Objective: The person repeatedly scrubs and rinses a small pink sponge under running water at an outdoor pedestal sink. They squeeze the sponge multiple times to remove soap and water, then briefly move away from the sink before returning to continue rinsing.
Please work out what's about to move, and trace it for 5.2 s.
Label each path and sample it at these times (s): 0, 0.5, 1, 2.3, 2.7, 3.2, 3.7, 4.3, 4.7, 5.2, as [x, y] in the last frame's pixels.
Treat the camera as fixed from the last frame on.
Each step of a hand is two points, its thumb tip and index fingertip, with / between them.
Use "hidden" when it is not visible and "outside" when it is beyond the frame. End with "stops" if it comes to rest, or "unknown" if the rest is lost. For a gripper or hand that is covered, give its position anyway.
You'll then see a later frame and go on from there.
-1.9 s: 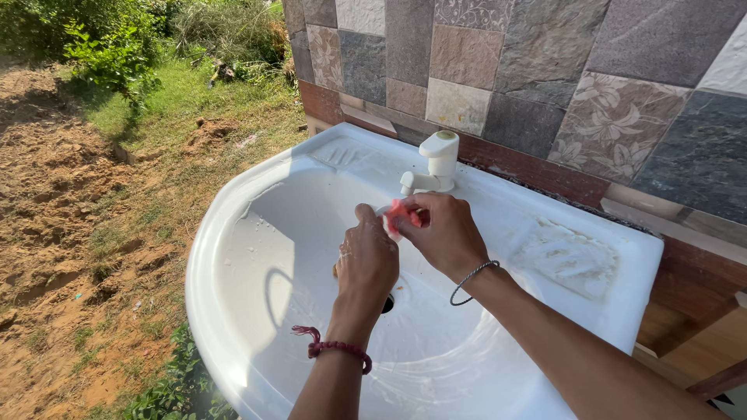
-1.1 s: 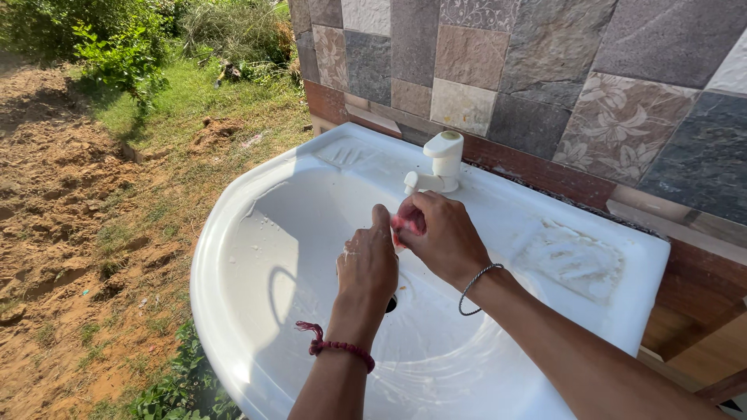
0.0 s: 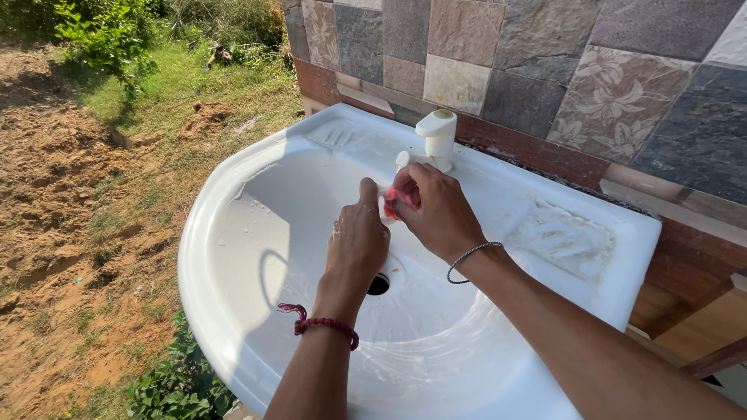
pink sponge: [392, 202] [393, 201] [382, 192] [402, 209] [406, 209] [404, 215] [411, 214] [409, 216] [395, 217] [382, 219]
white plastic ring: [384, 207] [392, 216] [393, 212] [403, 224] [410, 228] [395, 196] [399, 203] [407, 224] [381, 195] [360, 221]
left hand: [374, 222]/[371, 201] [382, 226]/[381, 201] [373, 215]/[368, 210] [393, 211]/[384, 209] [405, 222]/[394, 212] [396, 215]/[383, 209] [397, 213]/[391, 217] [397, 223]/[388, 217] [390, 210]/[402, 214] [358, 195]/[373, 200]
right hand: [391, 200]/[404, 194] [391, 198]/[397, 194] [392, 177]/[384, 205] [398, 177]/[411, 203] [402, 177]/[417, 215] [400, 176]/[418, 216] [409, 174]/[421, 210] [411, 178]/[418, 211] [394, 181]/[406, 209] [372, 230]/[365, 208]

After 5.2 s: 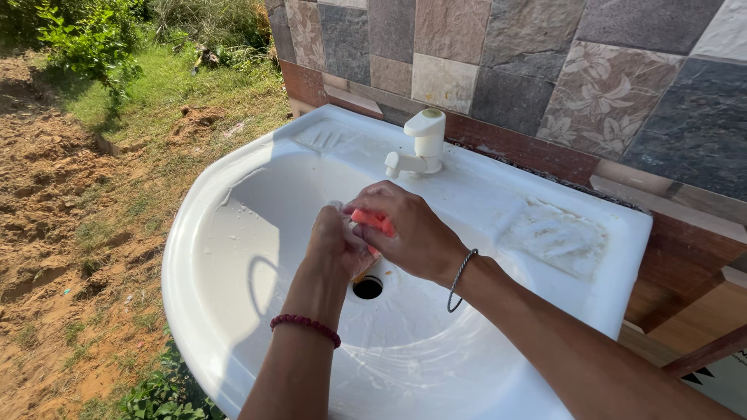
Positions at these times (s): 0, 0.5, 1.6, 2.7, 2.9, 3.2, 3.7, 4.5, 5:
pink sponge: [371, 220] [387, 193] [378, 205] [373, 206] [384, 202] [384, 201] [401, 189] [396, 196] [403, 197]
white plastic ring: [349, 223] [371, 224] [359, 215] [363, 221] [375, 225] [381, 226] [394, 230] [374, 212] [382, 209]
left hand: [346, 196]/[362, 201] [348, 196]/[379, 220] [333, 187]/[361, 209] [329, 191]/[363, 215] [345, 191]/[379, 217] [349, 193]/[381, 221] [371, 185]/[393, 222] [339, 172]/[383, 212] [355, 189]/[382, 194]
right hand: [361, 232]/[353, 209] [390, 200]/[383, 180] [375, 211]/[367, 198] [371, 214]/[358, 202] [380, 206]/[367, 194] [380, 204]/[369, 194] [398, 190]/[389, 178] [392, 194]/[390, 182] [390, 199]/[387, 189]

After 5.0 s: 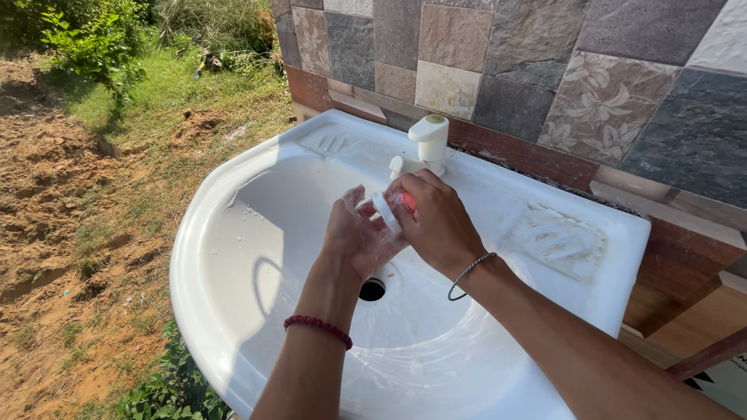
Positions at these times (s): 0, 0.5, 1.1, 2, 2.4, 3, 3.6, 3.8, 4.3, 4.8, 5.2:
pink sponge: [407, 202] [384, 211] [380, 223] [377, 211] [376, 231] [373, 223] [364, 235] [382, 214] [384, 216] [379, 215] [374, 216]
white plastic ring: [386, 213] [363, 229] [361, 231] [365, 223] [356, 223] [342, 222] [341, 219] [355, 225] [358, 225] [355, 223] [349, 222]
left hand: [360, 194]/[386, 198] [345, 201]/[363, 197] [342, 213]/[370, 198] [343, 203]/[370, 202] [340, 201]/[366, 196] [323, 209]/[340, 197] [321, 213]/[333, 202] [330, 208]/[345, 201] [338, 209]/[345, 204] [335, 200]/[351, 199] [325, 198]/[341, 200]
right hand: [395, 204]/[392, 194] [382, 225]/[385, 201] [377, 231]/[373, 225] [370, 215]/[366, 205] [360, 240]/[361, 230] [360, 231]/[369, 220] [358, 241]/[355, 232] [381, 213]/[378, 204] [381, 218]/[378, 207] [375, 215]/[372, 205] [358, 220]/[364, 213]

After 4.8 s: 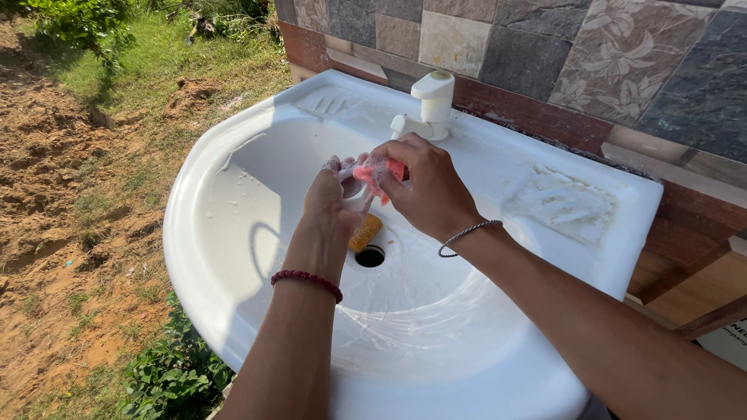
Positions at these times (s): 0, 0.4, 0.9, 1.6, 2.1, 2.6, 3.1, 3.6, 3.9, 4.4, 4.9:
pink sponge: [378, 174] [372, 175] [390, 172] [383, 177] [391, 90] [414, 82] [434, 76] [439, 148] [402, 158] [387, 160] [373, 162]
white plastic ring: [354, 187] [347, 186] [372, 194] [366, 198] [366, 179] [379, 171] [391, 178] [381, 176] [384, 174] [377, 169] [369, 164]
white tap handle: [433, 85] [433, 85] [433, 85] [433, 85] [433, 85] [420, 77] [440, 77] [443, 77] stops
left hand: [332, 163]/[349, 161] [322, 160]/[338, 162] [370, 158]/[383, 161] [359, 159]/[378, 164] [328, 147]/[351, 157] [366, 148]/[376, 143] [374, 148]/[397, 153] [355, 149]/[380, 146] [368, 152]/[390, 141] [402, 163]/[391, 174] [477, 90]/[437, 87]
right hand: [374, 174]/[370, 164] [356, 179]/[363, 173] [373, 182]/[383, 161] [360, 181]/[368, 169] [379, 86]/[365, 83] [404, 83]/[406, 76] [422, 81]/[417, 77] [449, 138]/[440, 134] [413, 146]/[400, 142] [395, 165]/[370, 168] [396, 133]/[378, 141]

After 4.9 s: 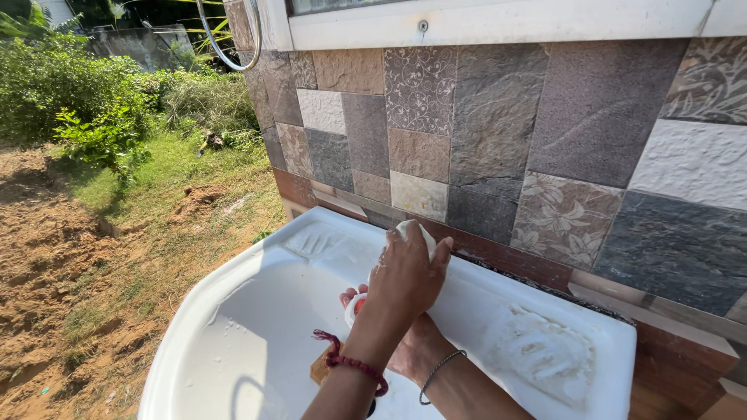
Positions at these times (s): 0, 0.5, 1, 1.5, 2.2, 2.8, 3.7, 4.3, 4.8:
pink sponge: [360, 307] [367, 313] [376, 311] hidden hidden hidden hidden hidden [338, 327]
white plastic ring: [356, 309] [367, 316] [369, 317] hidden hidden hidden hidden hidden [338, 323]
left hand: [446, 245]/[412, 239] [416, 241]/[424, 216] [347, 307]/[361, 300] [370, 311]/[376, 305] [301, 318]/[324, 301] [306, 318]/[334, 304] [296, 297]/[344, 275] [346, 296]/[362, 287] [328, 291]/[357, 294]
right hand: [380, 278]/[364, 286] [382, 289]/[367, 288] [380, 295]/[360, 304] [360, 298]/[349, 311] [318, 330]/[295, 330] [320, 336]/[295, 332] [305, 352]/[280, 338] [342, 306]/[325, 293] [335, 334]/[333, 321]

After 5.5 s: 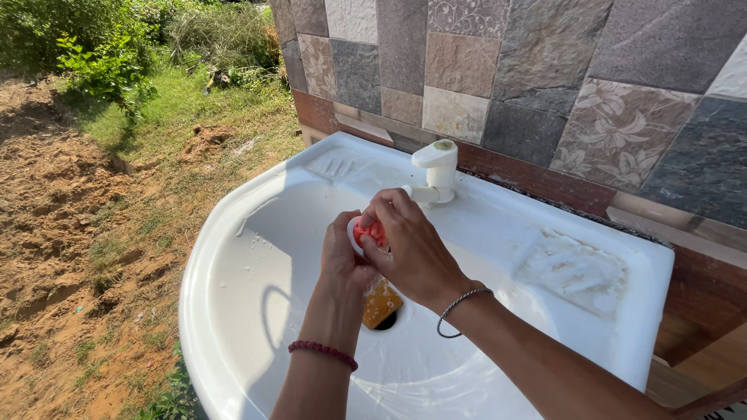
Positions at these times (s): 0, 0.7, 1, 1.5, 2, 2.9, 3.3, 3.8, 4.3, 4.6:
pink sponge: [370, 234] [370, 240] [352, 246] [362, 238] [363, 240] [375, 237] [364, 242] [364, 248] [368, 242] [373, 243]
white plastic ring: [360, 236] [346, 245] [341, 242] [340, 244] [342, 249] [361, 236] [354, 237] [335, 247] [346, 244] [351, 239]
left hand: [356, 209]/[373, 211] [331, 221]/[344, 218] [327, 217]/[341, 216] [325, 221]/[336, 218] [322, 225]/[338, 220] [349, 204]/[354, 205] [336, 214]/[359, 213] [315, 234]/[330, 225] [315, 227]/[341, 221] [340, 218]/[352, 209]
right hand: [360, 236]/[368, 222] [365, 247]/[371, 233] [350, 256]/[341, 235] [353, 240]/[351, 232] [358, 243]/[358, 237] [370, 240]/[364, 229] [365, 244]/[356, 236] [356, 253]/[351, 242] [358, 243]/[359, 233] [363, 241]/[367, 238]

